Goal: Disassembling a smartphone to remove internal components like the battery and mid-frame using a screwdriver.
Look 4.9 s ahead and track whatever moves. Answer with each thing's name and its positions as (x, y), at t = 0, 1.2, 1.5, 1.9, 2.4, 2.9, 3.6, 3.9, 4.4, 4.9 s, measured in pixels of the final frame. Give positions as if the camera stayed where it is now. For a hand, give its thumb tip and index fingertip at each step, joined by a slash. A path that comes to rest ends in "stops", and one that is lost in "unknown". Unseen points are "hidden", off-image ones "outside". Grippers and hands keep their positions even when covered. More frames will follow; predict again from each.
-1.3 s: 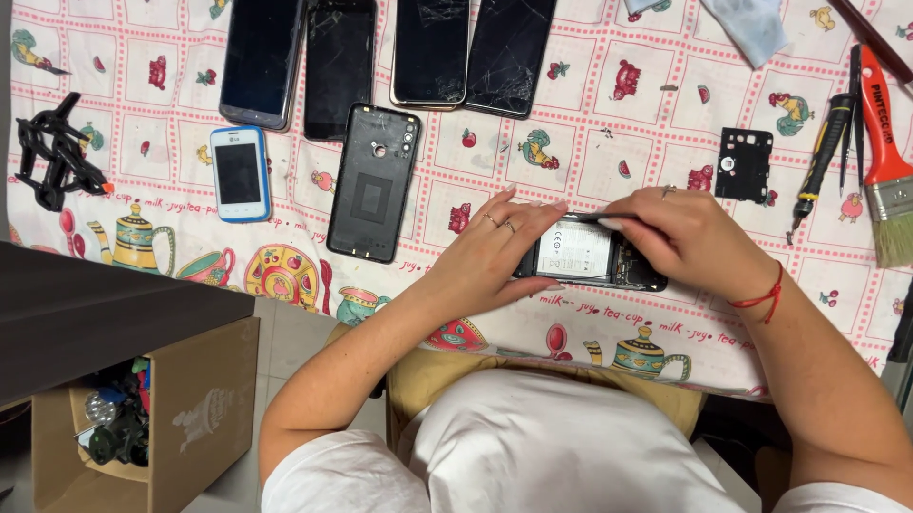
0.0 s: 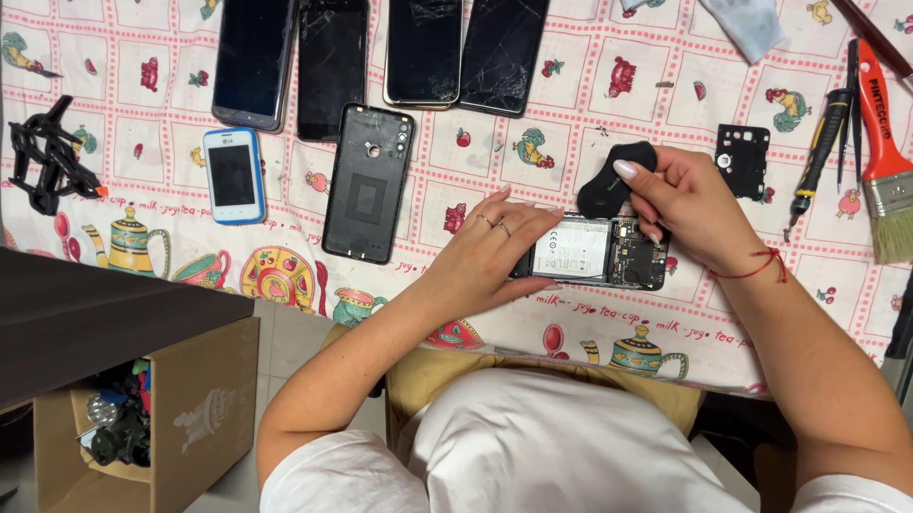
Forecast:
black plastic pry tool: (615, 180) (606, 211) (623, 189) (623, 181) (623, 184) (633, 179) (635, 176) (636, 174) (694, 136) (754, 110)
silver phone battery: (572, 248) (572, 248) (572, 248) (572, 248) (577, 247) (581, 258) (580, 278) (575, 261) (561, 238) (577, 124)
left hand: (555, 282)/(558, 217) (555, 280)/(557, 218) (554, 282)/(559, 219) (557, 280)/(560, 217) (556, 281)/(559, 221) (561, 281)/(567, 247) (557, 309)/(550, 307) (555, 295)/(549, 295) (531, 261)/(530, 260) (542, 102)/(534, 81)
right hand: (619, 165)/(649, 201) (622, 218)/(610, 213) (624, 184)/(635, 206) (621, 170)/(654, 195) (621, 172)/(653, 201) (636, 159)/(659, 190) (640, 156)/(661, 189) (641, 155)/(662, 191) (709, 116)/(698, 147) (780, 93)/(752, 119)

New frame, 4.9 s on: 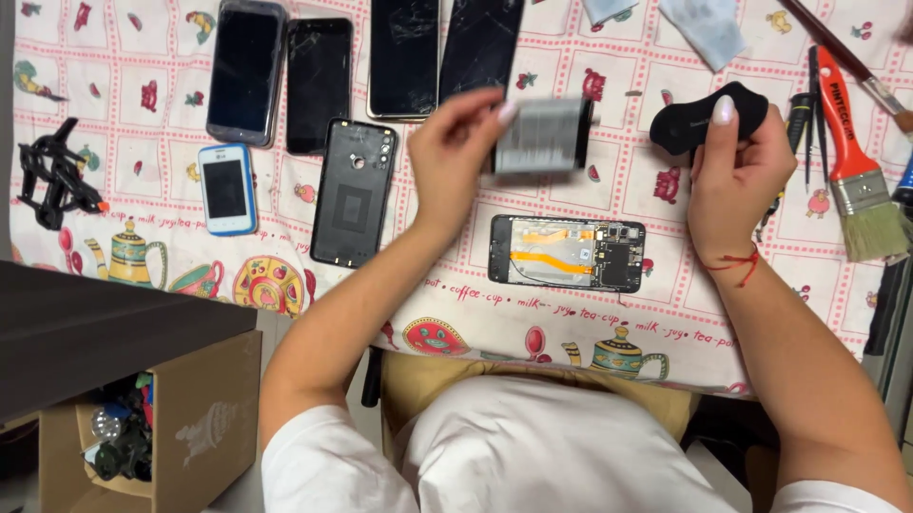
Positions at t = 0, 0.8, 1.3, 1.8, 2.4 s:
black plastic pry tool: (708, 120) (715, 114) (712, 113) (712, 114) (746, 100)
silver phone battery: (542, 135) (609, 21) (603, 35) stops
left hand: (507, 115)/(499, 95) outside/(551, 19) (559, 124)/(554, 113) (506, 300)/(517, 199) (504, 296)/(514, 218)
right hand: (729, 103)/(707, 128) (736, 98)/(709, 120) (732, 96)/(714, 126) (731, 96)/(715, 128) (770, 80)/(758, 115)

